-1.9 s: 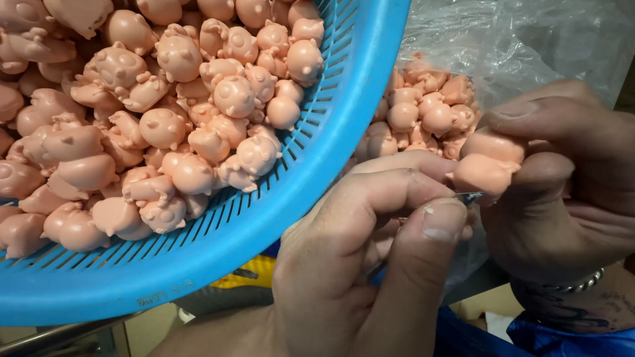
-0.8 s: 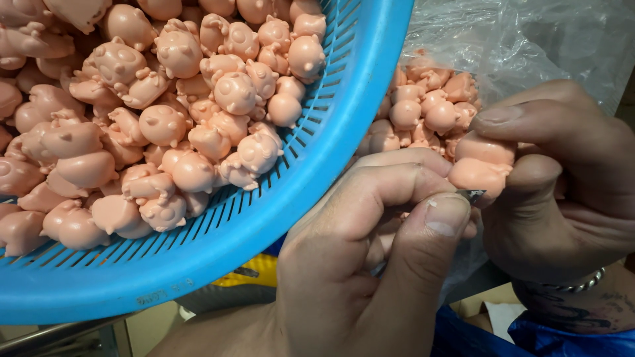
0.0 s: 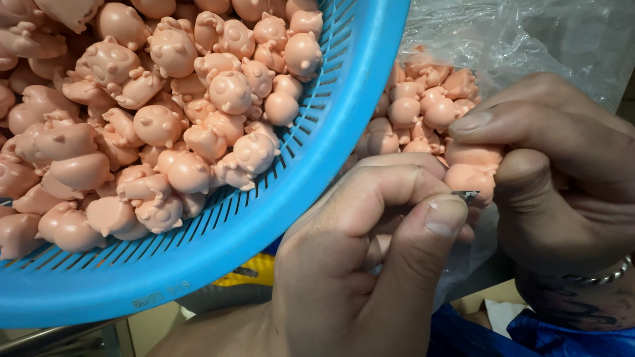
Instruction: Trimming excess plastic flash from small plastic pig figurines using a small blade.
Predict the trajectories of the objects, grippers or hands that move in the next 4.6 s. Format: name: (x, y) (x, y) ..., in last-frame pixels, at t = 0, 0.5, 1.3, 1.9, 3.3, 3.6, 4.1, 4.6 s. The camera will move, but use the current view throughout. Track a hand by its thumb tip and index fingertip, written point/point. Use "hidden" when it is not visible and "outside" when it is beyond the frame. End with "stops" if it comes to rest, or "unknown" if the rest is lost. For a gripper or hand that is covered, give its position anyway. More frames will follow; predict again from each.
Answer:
pink plastic pig figurine: (472, 169) (473, 180) (476, 180) (473, 182) (471, 183) (477, 185) (547, 147) (501, 142)
small metal blade: (466, 196) (469, 202) (471, 199) (477, 208) (472, 206) (469, 203) (471, 229) (465, 214)
left hand: (451, 211)/(455, 211) (451, 219)/(455, 221) (448, 214)/(453, 208) (452, 216)/(453, 210) (445, 214)/(449, 195) (454, 219)/(453, 196) (449, 226)/(437, 207) (449, 226)/(440, 208)
right hand: (503, 167)/(470, 128) (504, 169)/(455, 144) (501, 158)/(462, 140) (500, 159)/(454, 143) (500, 164)/(454, 147) (505, 163)/(460, 146) (567, 148)/(526, 90) (539, 161)/(485, 77)

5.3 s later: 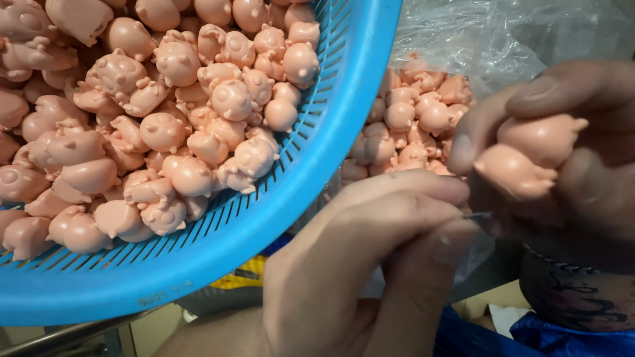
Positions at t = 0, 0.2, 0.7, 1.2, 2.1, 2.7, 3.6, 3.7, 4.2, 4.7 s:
pink plastic pig figurine: (529, 156) (521, 163) (475, 173) (473, 174) (478, 178) (473, 176) (494, 160) (501, 163) (511, 155) (509, 170)
small metal blade: (477, 216) (494, 219) (446, 188) (446, 187) (454, 193) (449, 192) (454, 204) (460, 202) (508, 216) (510, 216)
left hand: (438, 214)/(429, 194) (436, 222)/(427, 202) (419, 215)/(413, 197) (424, 213)/(418, 195) (435, 212)/(432, 191) (439, 213)/(438, 194) (470, 233)/(467, 222) (469, 231)/(466, 220) (497, 223)/(497, 212) (495, 219)/(496, 206)
right hand: (568, 166)/(522, 99) (577, 162)/(483, 91) (527, 165)/(444, 130) (523, 168)/(446, 131) (527, 161)/(443, 140) (518, 165)/(440, 140) (543, 183)/(519, 96) (525, 187)/(504, 117) (536, 143)/(468, 90) (514, 147)/(488, 121)

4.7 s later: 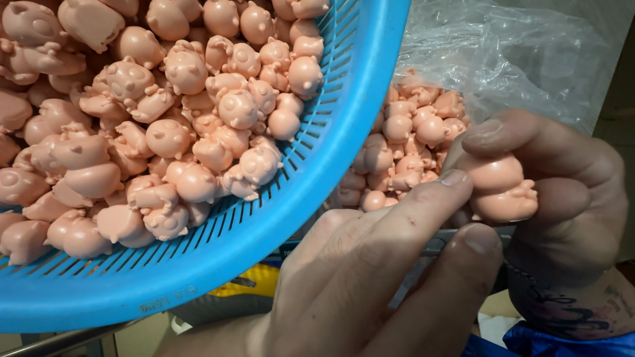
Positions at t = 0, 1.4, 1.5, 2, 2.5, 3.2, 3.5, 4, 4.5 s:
pink plastic pig figurine: (499, 186) (496, 186) (493, 192) (501, 185) (496, 187) (493, 190) (490, 194) (488, 192) (485, 189)
small metal blade: (502, 234) (496, 226) (492, 223) (499, 231) (495, 230) (493, 229) (485, 225) stops
left hand: (488, 237)/(489, 224) (479, 233)/(480, 225) (481, 225)/(477, 217) (478, 231)/(488, 223) (479, 227)/(488, 223) (478, 224)/(486, 222) (477, 223)/(480, 217) (485, 227)/(485, 221) (483, 223)/(483, 216)
right hand: (504, 165)/(479, 139) (538, 209)/(480, 147) (532, 228)/(476, 153) (558, 220)/(483, 128) (546, 219)/(491, 130) (542, 223)/(488, 137) (517, 222)/(484, 141) (525, 220)/(477, 143) (487, 196)/(469, 140)

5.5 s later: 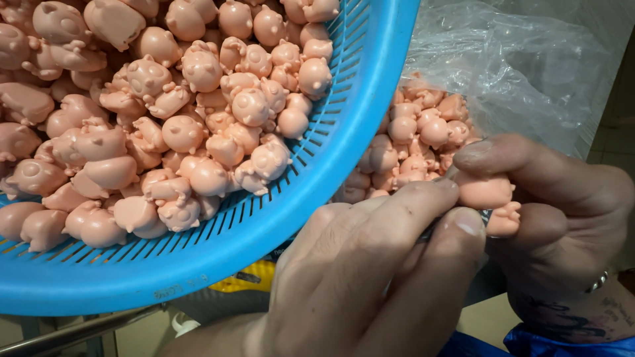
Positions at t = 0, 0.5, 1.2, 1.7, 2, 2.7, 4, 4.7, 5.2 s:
pink plastic pig figurine: (490, 201) (491, 197) (480, 203) (474, 212) (487, 203) (492, 186) (481, 192) (485, 196) (486, 198)
small metal blade: (483, 215) (490, 222) (478, 224) (469, 221) (488, 230) (451, 213) (460, 220) stops
left hand: (470, 214)/(468, 209) (481, 231)/(484, 223) (483, 239)/(484, 228) (471, 237)/(477, 221) (481, 238)/(486, 219) (429, 229)/(432, 213) (435, 234)/(442, 217) (437, 226)/(440, 224) (439, 231)/(442, 228)
right hand: (532, 222)/(472, 162) (562, 215)/(467, 148) (522, 221)/(463, 159) (517, 237)/(455, 171) (536, 225)/(464, 153) (522, 216)/(492, 150) (506, 212)/(474, 158) (515, 215)/(476, 154) (515, 218)/(476, 164)

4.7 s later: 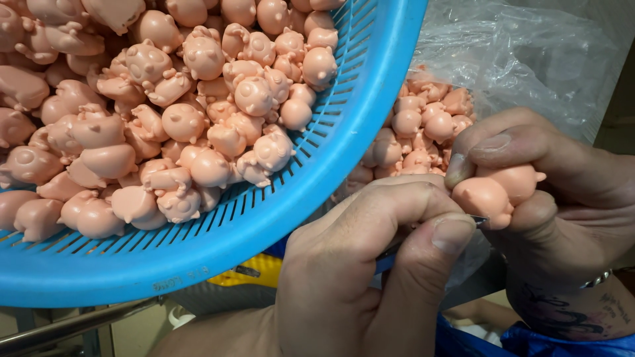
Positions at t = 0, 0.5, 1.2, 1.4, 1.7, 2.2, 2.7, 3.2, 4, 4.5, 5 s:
pink plastic pig figurine: (496, 194) (498, 197) (493, 192) (498, 195) (494, 192) (496, 194) (501, 194) (495, 189) (498, 190) (499, 189) (513, 205)
small metal blade: (478, 220) (479, 218) (483, 226) (482, 220) (487, 223) (482, 220) (500, 235) (493, 229) (493, 229) (440, 225) (427, 222)
left hand: (454, 226)/(457, 223) (456, 231)/(458, 228) (460, 237)/(469, 220) (455, 231)/(464, 222) (457, 235)/(463, 214) (458, 232)/(462, 220) (474, 243)/(488, 226) (470, 241)/(473, 225) (469, 241)/(474, 220) (474, 258)/(437, 194) (470, 238)/(478, 190)
right hand: (528, 215)/(487, 152) (528, 218)/(487, 162) (522, 214)/(488, 158) (530, 217)/(487, 156) (519, 211)/(482, 153) (525, 213)/(481, 156) (535, 212)/(477, 156) (513, 205)/(476, 151) (521, 204)/(476, 154) (538, 210)/(507, 144) (563, 226)/(524, 165)

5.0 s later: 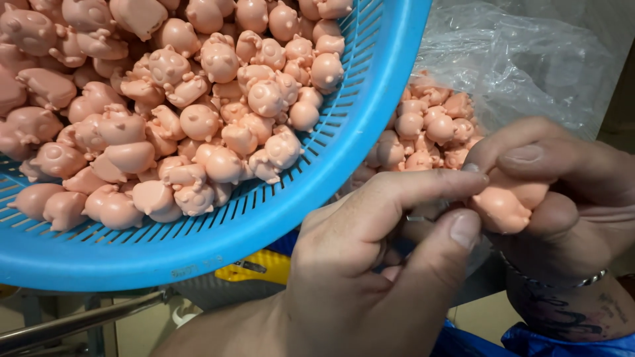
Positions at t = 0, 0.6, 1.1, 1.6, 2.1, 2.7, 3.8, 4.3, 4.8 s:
pink plastic pig figurine: (509, 200) (514, 210) (513, 214) (514, 211) (511, 203) (512, 190) (510, 188) (512, 167) (503, 166)
small metal blade: (427, 213) (497, 221) (502, 237) (502, 236) (514, 235) (517, 230) (492, 211) hidden hidden
left hand: (466, 227)/(473, 183) (486, 241)/(480, 216) (504, 248)/(495, 218) (492, 253)/(491, 226) (503, 242)/(497, 222) (488, 245)/(501, 220) (462, 229)/(467, 210) (461, 221)/(454, 197) (455, 215)/(448, 193)
right hand: (555, 219)/(519, 164) (534, 242)/(528, 175) (537, 251)/(540, 184) (551, 251)/(543, 183) (563, 228)/(514, 168) (571, 190)/(498, 157) (568, 181)/(509, 162) (556, 138)/(479, 139) (538, 135)/(466, 153)

